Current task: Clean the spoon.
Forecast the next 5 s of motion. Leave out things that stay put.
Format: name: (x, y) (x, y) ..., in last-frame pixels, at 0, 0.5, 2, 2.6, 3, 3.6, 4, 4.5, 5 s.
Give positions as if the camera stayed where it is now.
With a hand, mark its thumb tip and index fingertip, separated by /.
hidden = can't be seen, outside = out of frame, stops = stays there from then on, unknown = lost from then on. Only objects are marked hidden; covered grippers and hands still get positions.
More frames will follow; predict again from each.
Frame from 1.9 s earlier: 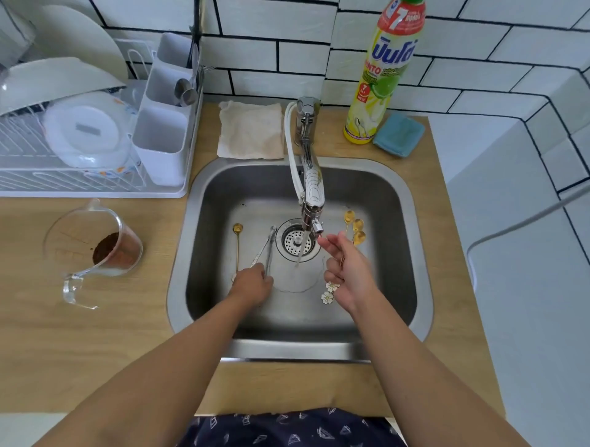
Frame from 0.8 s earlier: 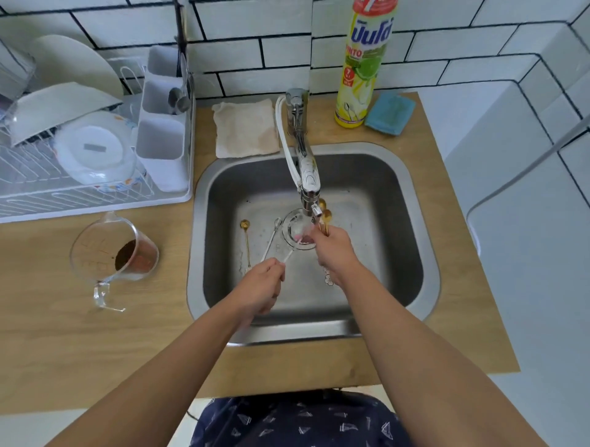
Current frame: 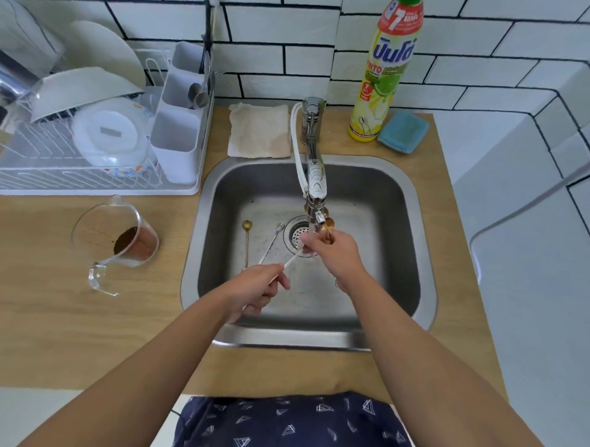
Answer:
bunch of gold spoons: (330, 245) (329, 245) (320, 247) (372, 236) (369, 234) (342, 242) (345, 238) (329, 249) (357, 238)
long silver spoon: (288, 263) (287, 256) (290, 251) (337, 230) (335, 229) (300, 243) (305, 240) (295, 245) (341, 225)
left hand: (281, 264)/(285, 285) (284, 258)/(282, 277) (289, 247)/(292, 264) (321, 245)/(327, 246) (316, 239)/(323, 247) (283, 245)/(283, 267) (286, 242)/(288, 264) (291, 244)/(291, 252) (307, 234)/(312, 244)
right hand: (303, 233)/(306, 242) (304, 229)/(306, 234) (297, 235)/(297, 245) (360, 216)/(350, 225) (356, 213)/(347, 223) (321, 227)/(323, 230) (329, 219)/(325, 230) (304, 234)/(303, 239) (340, 220)/(335, 226)

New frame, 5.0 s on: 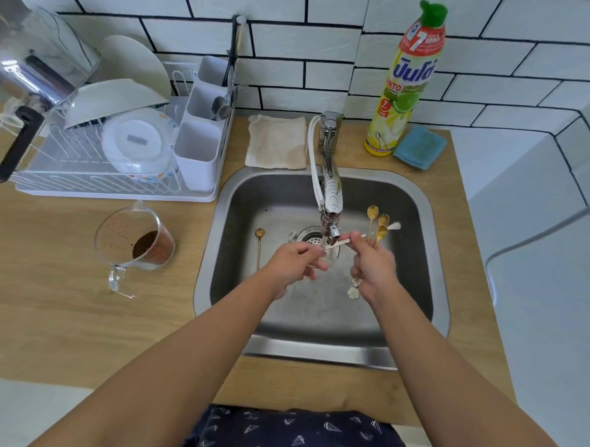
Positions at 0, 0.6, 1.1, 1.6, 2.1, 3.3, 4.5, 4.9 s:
bunch of gold spoons: (370, 253) (355, 255) (362, 253) (341, 256) (332, 260) (341, 258) (338, 257) (345, 256)
long silver spoon: (354, 239) (339, 242) (349, 237) (325, 241) (288, 269) (296, 267) (305, 262) (313, 260)
left hand: (320, 246)/(325, 256) (336, 240)/(329, 253) (324, 244)/(328, 256) (316, 251)/(320, 266) (273, 275)/(265, 297) (287, 268)/(280, 293) (303, 264)/(303, 286) (300, 269)/(308, 281)
right hand: (353, 233)/(348, 239) (338, 237)/(340, 247) (344, 230)/(349, 245) (322, 241)/(322, 247) (317, 241)/(311, 246) (325, 239)/(316, 246) (318, 238)/(311, 246) (328, 240)/(321, 245)

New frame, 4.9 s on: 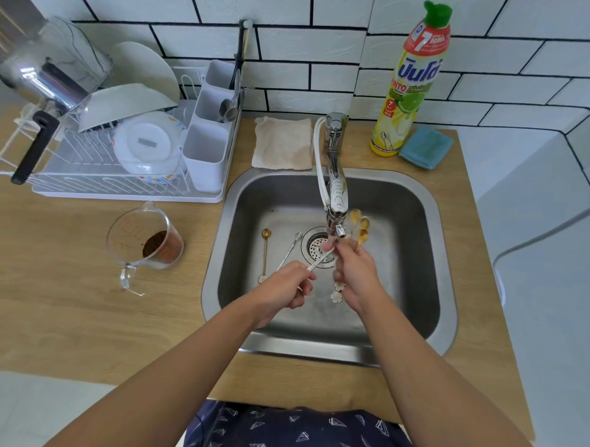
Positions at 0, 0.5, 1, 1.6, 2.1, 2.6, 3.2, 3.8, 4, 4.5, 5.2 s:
bunch of gold spoons: (351, 255) (363, 253) (357, 265) (361, 267) (345, 252) (344, 253) (343, 257) (343, 263) (346, 259) (346, 264) (396, 245)
long silver spoon: (319, 260) (367, 237) (366, 240) (367, 240) (345, 237) (343, 238) (341, 239) (340, 242) (345, 235) (346, 240) (403, 223)
long silver spoon: (286, 256) (286, 256) (286, 256) (299, 262) (304, 267) (308, 264) (310, 266) (307, 266) (307, 265) (307, 266) (362, 238)
left hand: (306, 268)/(314, 280) (318, 262)/(310, 278) (273, 276)/(274, 268) (289, 268)/(285, 272) (298, 267)/(298, 288) (306, 264)/(299, 287) (308, 264)/(297, 288) (302, 267)/(297, 290) (301, 266)/(297, 288) (304, 261)/(304, 284) (343, 243)/(350, 245)
right hand: (334, 240)/(327, 245) (359, 236)/(346, 247) (351, 242)/(345, 243) (343, 244)/(341, 247) (329, 238)/(321, 239) (322, 241)/(319, 242) (329, 237)/(319, 242) (325, 242)/(322, 246) (330, 239)/(320, 243) (326, 242)/(319, 251) (384, 220)/(379, 226)

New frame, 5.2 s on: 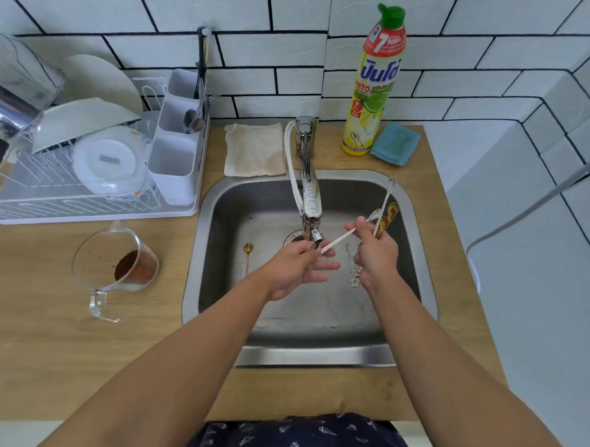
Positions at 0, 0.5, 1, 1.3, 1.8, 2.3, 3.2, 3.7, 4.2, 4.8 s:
bunch of gold spoons: (374, 243) (343, 257) (332, 269) (334, 264) (359, 255) (350, 255) (325, 263) (328, 262) (328, 263) (334, 254)
long silver spoon: (379, 221) (344, 234) (331, 246) (339, 242) (365, 234) (354, 231) (318, 243) (326, 234) (324, 239) (339, 227)
long silver spoon: (339, 240) (301, 262) (297, 267) (292, 263) (334, 242) (308, 265) (279, 276) (284, 276) (283, 275) (324, 247)
left hand: (323, 246)/(330, 247) (288, 267)/(291, 284) (289, 269)/(290, 282) (286, 266)/(285, 278) (313, 252)/(320, 254) (289, 286)/(291, 299) (272, 275)/(256, 304) (274, 278)/(256, 305) (276, 280)/(270, 303) (308, 267)/(310, 278)
right hand: (360, 219)/(356, 226) (320, 238)/(316, 245) (305, 253)/(302, 256) (306, 247)/(309, 247) (340, 230)/(335, 240) (328, 234)/(329, 234) (307, 242)/(298, 248) (313, 240)/(301, 246) (306, 246)/(300, 255) (328, 227)/(314, 242)

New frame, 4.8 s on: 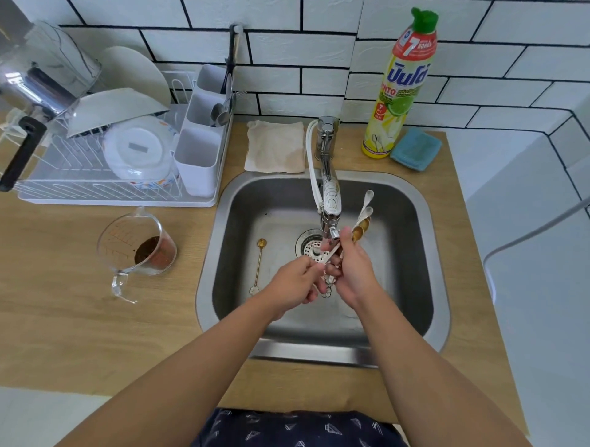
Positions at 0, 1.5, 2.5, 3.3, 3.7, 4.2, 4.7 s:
bunch of gold spoons: (348, 254) (346, 262) (343, 263) (343, 263) (339, 264) (373, 258) (376, 259)
long silver spoon: (355, 228) (347, 245) (345, 242) (344, 241) (341, 243) (380, 242) (384, 242)
long silver spoon: (338, 246) (345, 254) (342, 253) (342, 252) (337, 255) (374, 250) (378, 250)
gold spoon with flower handle: (258, 266) (307, 269) (305, 269) (300, 269) (303, 265) (346, 243) (348, 246)
left hand: (322, 265)/(322, 276) (305, 276)/(307, 283) (300, 273)/(302, 278) (299, 264)/(298, 277) (300, 262)/(301, 278) (339, 243)/(332, 254) (326, 250)/(335, 251)
right hand: (344, 227)/(329, 241) (322, 249)/(323, 250) (329, 241)/(319, 245) (319, 248)/(315, 244) (314, 248)/(312, 248) (356, 234)/(348, 241) (359, 234)/(356, 241)

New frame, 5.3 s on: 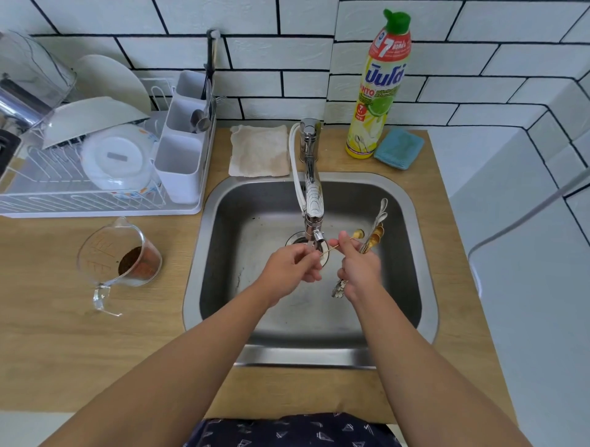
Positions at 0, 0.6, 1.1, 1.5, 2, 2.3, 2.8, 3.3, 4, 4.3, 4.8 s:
bunch of gold spoons: (360, 258) (355, 258) (355, 258) (339, 262) (334, 267) (337, 264) (326, 273) (340, 265) (334, 262) (357, 247) (335, 255)
long silver spoon: (368, 240) (364, 239) (362, 239) (346, 241) (336, 248) (340, 245) (325, 254) (346, 247) (336, 240) (364, 226) (339, 233)
long silver spoon: (362, 250) (358, 248) (357, 248) (342, 251) (333, 258) (337, 254) (323, 265) (341, 256) (333, 252) (359, 235) (336, 244)
gold spoon with flower handle: (332, 247) (328, 248) (328, 245) (301, 261) (299, 266) (301, 263) (296, 268) (297, 268) (299, 264) (330, 232) (319, 242)
left hand: (316, 252)/(319, 260) (323, 257)/(309, 260) (314, 248)/(317, 267) (293, 266)/(295, 282) (294, 266)/(289, 285) (298, 260)/(295, 280) (295, 265)/(297, 289) (293, 271)/(285, 287) (293, 268)/(296, 283) (308, 248)/(310, 251) (304, 256)/(313, 265)
right hand: (341, 233)/(336, 243) (338, 233)/(332, 242) (337, 234)/(332, 240) (312, 242)/(317, 245) (306, 250)/(308, 249) (309, 247)/(311, 248) (298, 257)/(297, 263) (312, 247)/(317, 244) (311, 244)/(310, 250) (336, 224)/(334, 228) (320, 231)/(308, 239)

